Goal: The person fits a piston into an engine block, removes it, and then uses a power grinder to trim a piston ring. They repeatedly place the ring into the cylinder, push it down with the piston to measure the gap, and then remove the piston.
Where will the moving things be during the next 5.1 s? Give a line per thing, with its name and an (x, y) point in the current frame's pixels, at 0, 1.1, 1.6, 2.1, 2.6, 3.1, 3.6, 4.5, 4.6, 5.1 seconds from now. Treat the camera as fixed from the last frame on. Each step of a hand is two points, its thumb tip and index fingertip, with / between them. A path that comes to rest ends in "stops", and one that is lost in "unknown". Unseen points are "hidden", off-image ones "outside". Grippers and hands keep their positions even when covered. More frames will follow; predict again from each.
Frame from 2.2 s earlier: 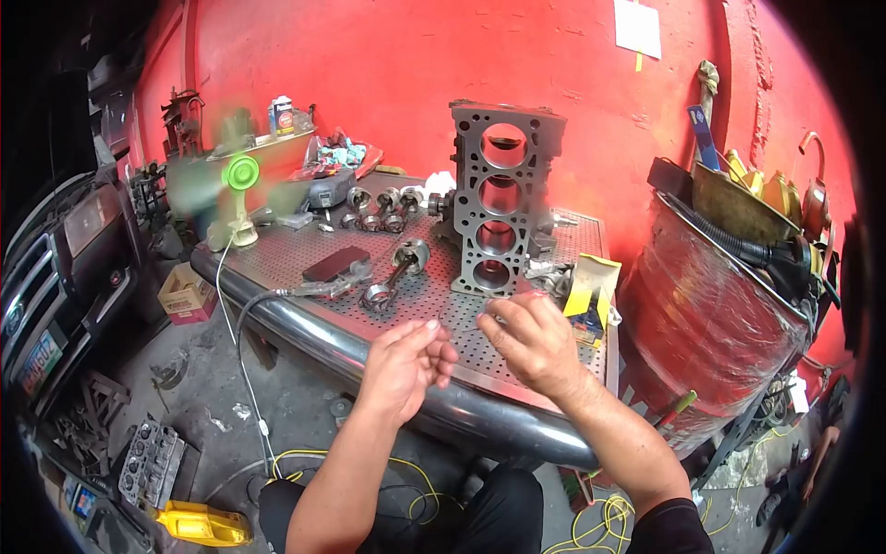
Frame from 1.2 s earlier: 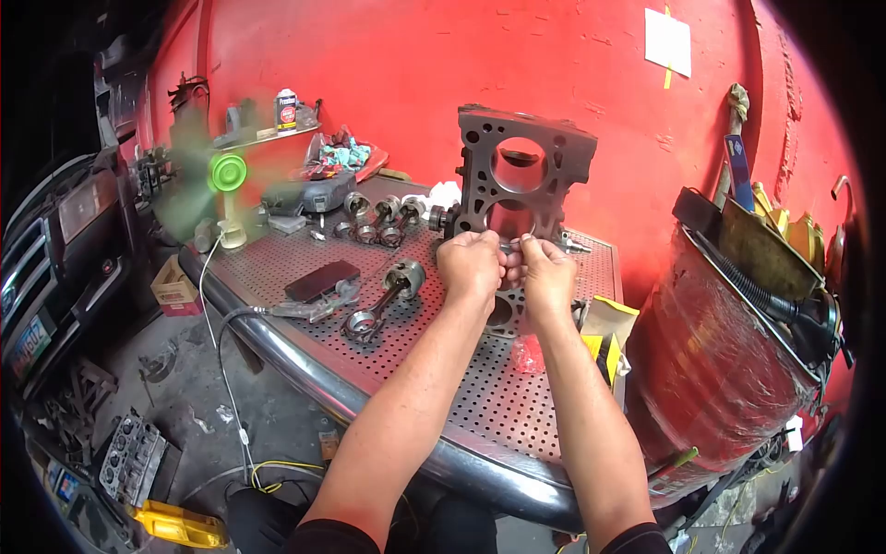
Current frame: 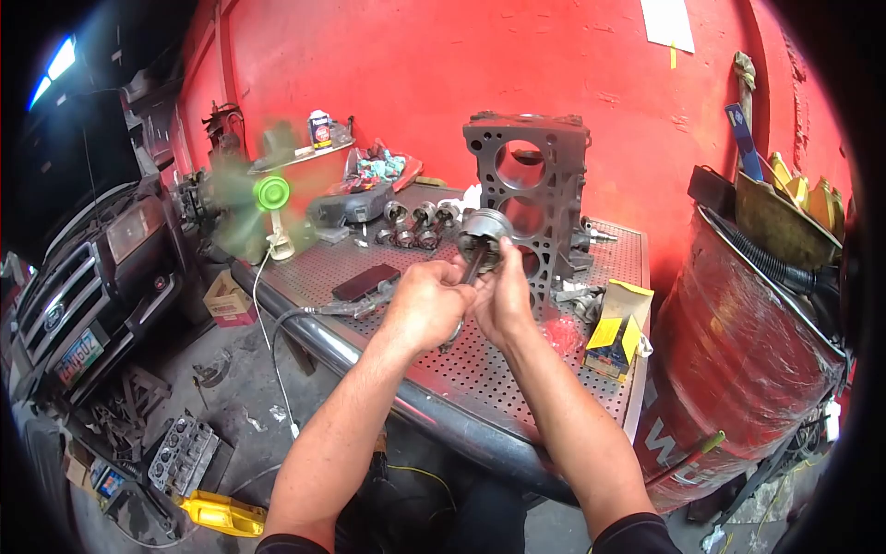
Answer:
thin metal piston ring: (521, 216) (521, 216) (521, 216) (521, 216) (521, 216) (521, 216) (523, 214) (352, 442) (370, 473) (381, 462)
piston with connecting rod: (476, 255) (513, 230) (514, 234) (513, 231) (511, 230) (425, 301) (450, 296) stops
left hand: (467, 293)/(461, 285) (511, 255)/(509, 262) (516, 264)/(506, 255) (510, 260)/(515, 259) (511, 255)/(506, 259) (428, 318)/(419, 315) (428, 335)/(413, 307) (356, 446)/(332, 419) (376, 468)/(371, 449) (375, 470)/(378, 461)
right hand: (506, 238)/(468, 243) (543, 226)/(499, 227) (541, 227)/(501, 230) (528, 241)/(523, 247) (524, 241)/(522, 260) (465, 338)/(477, 336) (532, 262)/(526, 229) (373, 458)/(367, 453) (377, 476)/(371, 469) (402, 460)/(398, 458)

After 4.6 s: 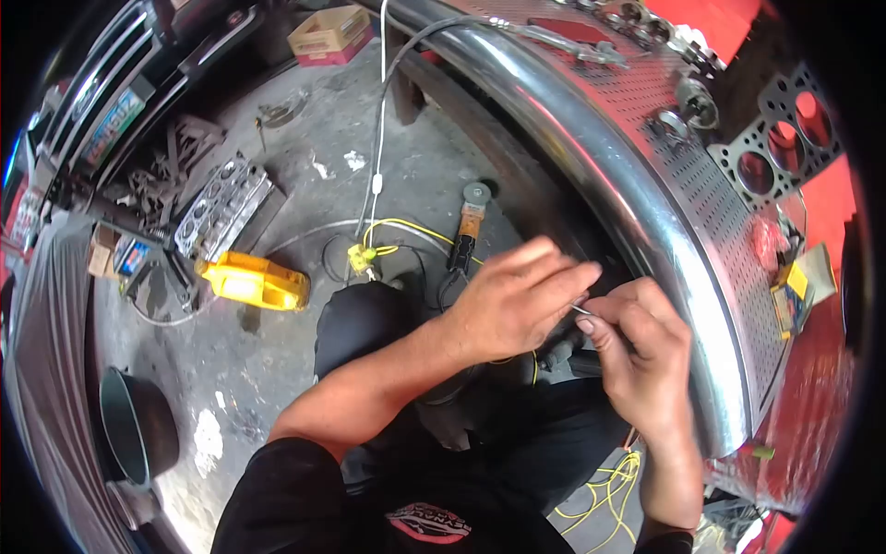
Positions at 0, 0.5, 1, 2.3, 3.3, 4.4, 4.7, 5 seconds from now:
thin metal piston ring: (587, 310) (528, 271) (494, 255) (525, 335) (538, 279) (531, 284) (525, 284) hidden
orange and black angle grinder: (468, 229) (468, 229) (471, 228) (410, 260) (448, 276) (453, 285) (453, 288) (418, 270)
left hand: (572, 295)/(594, 265) (524, 281)/(514, 264) (478, 244)/(461, 240) (431, 283)/(438, 254) (468, 316)/(466, 286) (476, 326)/(464, 287) (478, 328)/(465, 286) (443, 277)/(437, 260)
right hand: (591, 318)/(596, 305) (548, 275)/(540, 269) (514, 255)/(505, 247) (562, 327)/(547, 314) (566, 273)/(553, 265) (556, 273)/(544, 268) (549, 276)/(540, 266) (476, 340)/(497, 290)

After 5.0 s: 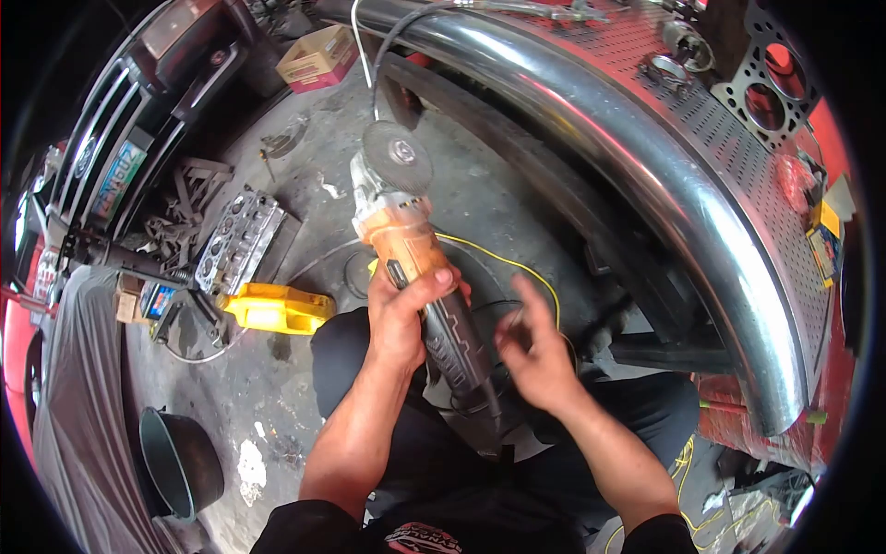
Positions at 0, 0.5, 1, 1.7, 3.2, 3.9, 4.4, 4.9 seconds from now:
thin metal piston ring: hidden hidden hidden (513, 308) (513, 269) hidden hidden (510, 311)
orange and black angle grinder: (419, 270) (401, 272) (408, 271) (444, 285) (435, 277) (423, 269) (394, 283) (423, 288)
left hand: (447, 273)/(442, 257) (406, 254)/(423, 255) (426, 260)/(431, 261) (466, 301)/(479, 277) (459, 285)/(465, 262) (426, 262)/(451, 248) (359, 252)/(409, 241) (421, 282)/(447, 265)
right hand: (501, 339)/(516, 281) (462, 380)/(473, 346) (467, 388)/(477, 335) (519, 316)/(551, 244) (529, 279)/(513, 288) (535, 305)/(537, 260) (517, 329)/(508, 303) (532, 311)/(532, 298)

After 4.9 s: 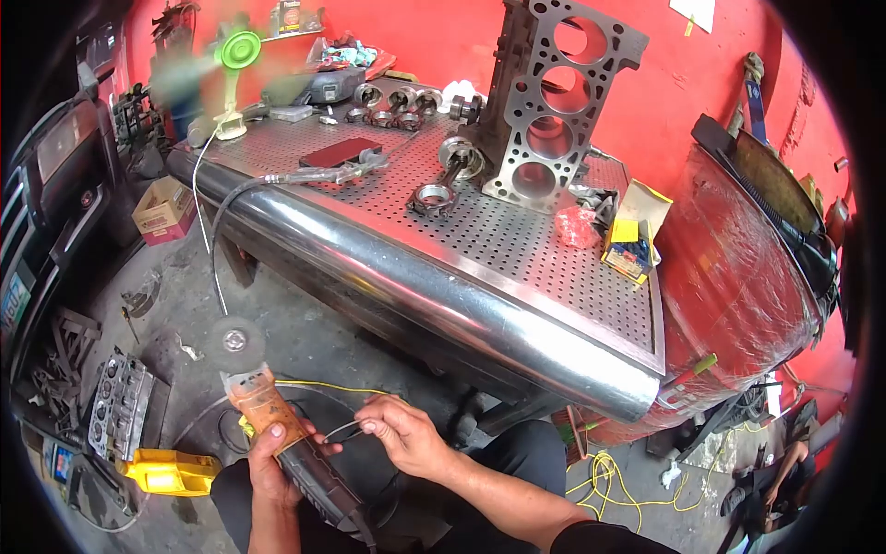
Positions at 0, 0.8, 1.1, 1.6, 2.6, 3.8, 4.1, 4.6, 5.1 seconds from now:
thin metal piston ring: (346, 431) (359, 455) (355, 449) (389, 405) (378, 395) (387, 381) stops
orange and black angle grinder: (278, 429) (264, 418) (265, 420) (268, 424) (325, 425) (342, 426) stops
left hand: (274, 426)/(291, 409) (268, 412)/(279, 402) (266, 412)/(282, 405) (280, 424)/(284, 405) (357, 443)/(342, 421) (372, 445)/(353, 423) (372, 446)/(352, 423) unknown
right hand: (362, 426)/(359, 417) (366, 486)/(344, 454) (355, 490)/(340, 461) (400, 389)/(395, 363) (390, 377)/(386, 378) (388, 379)/(385, 378) unknown

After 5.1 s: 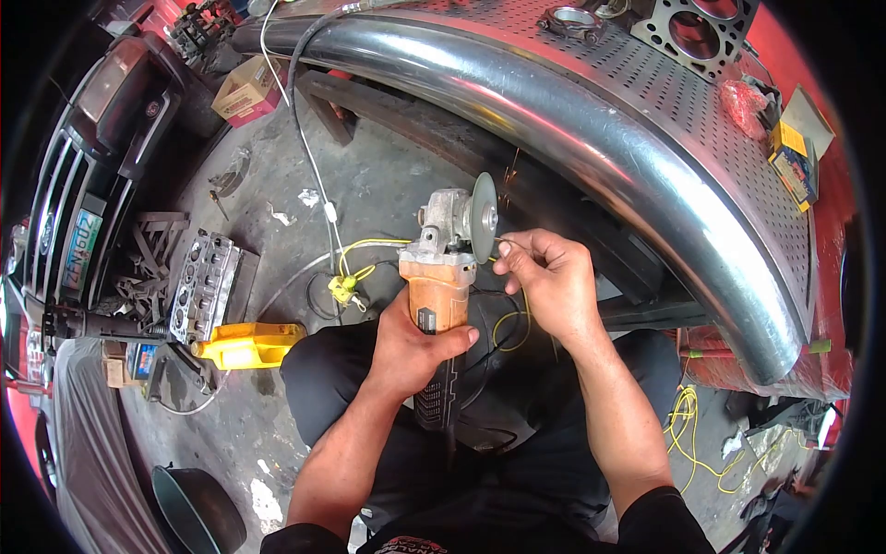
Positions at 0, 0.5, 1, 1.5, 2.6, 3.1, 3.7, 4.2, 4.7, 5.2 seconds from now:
thin metal piston ring: (504, 248) (505, 248) (504, 248) (505, 248) (496, 268) (480, 259) (495, 245) stops
orange and black angle grinder: (439, 303) (439, 303) (439, 303) (439, 303) (363, 296) (377, 305) (425, 307) stops
left hand: (474, 332)/(452, 297) (474, 331)/(452, 298) (475, 331)/(453, 300) (473, 333)/(453, 300) (395, 307)/(390, 277) (418, 329)/(401, 296) (463, 335)/(436, 298) stops

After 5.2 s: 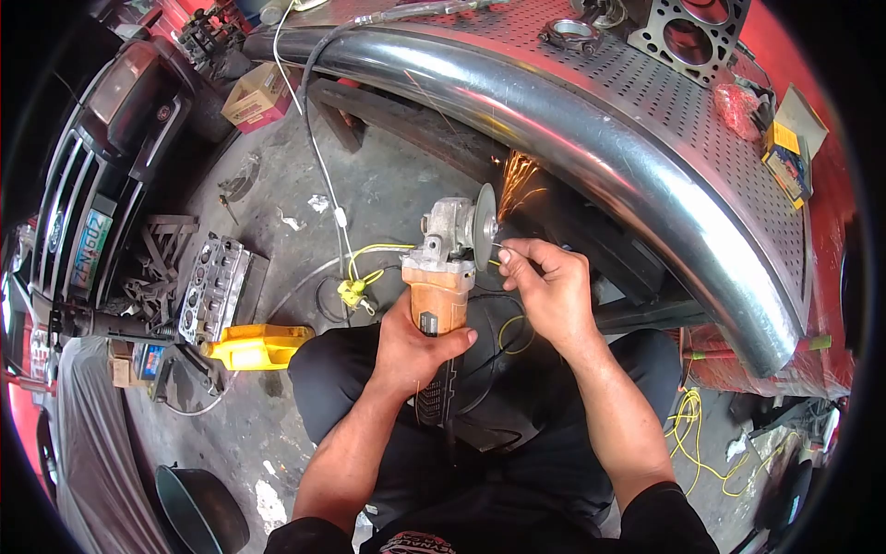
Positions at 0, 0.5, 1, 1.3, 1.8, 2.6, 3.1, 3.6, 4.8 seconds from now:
thin metal piston ring: (501, 249) (501, 249) hidden hidden hidden (514, 323) (489, 292) (509, 260) (536, 295)
orange and black angle grinder: (439, 306) (439, 306) (397, 294) (362, 307) (376, 313) (464, 277) (461, 247) (456, 239) (456, 239)
left hand: (472, 331)/(449, 294) (474, 332)/(450, 297) (429, 305)/(416, 274) (358, 287)/(382, 283) (373, 296)/(393, 293) (481, 279)/(474, 280) (468, 252)/(451, 251) (461, 223)/(433, 215) (542, 323)/(536, 260)
right hand: (506, 253)/(501, 249) (506, 253)/(501, 251) (501, 306)/(496, 281) (442, 389)/(444, 370) (451, 383)/(447, 364) (479, 323)/(499, 312) (517, 270)/(514, 268) (537, 255)/(531, 249) (563, 281)/(541, 271)

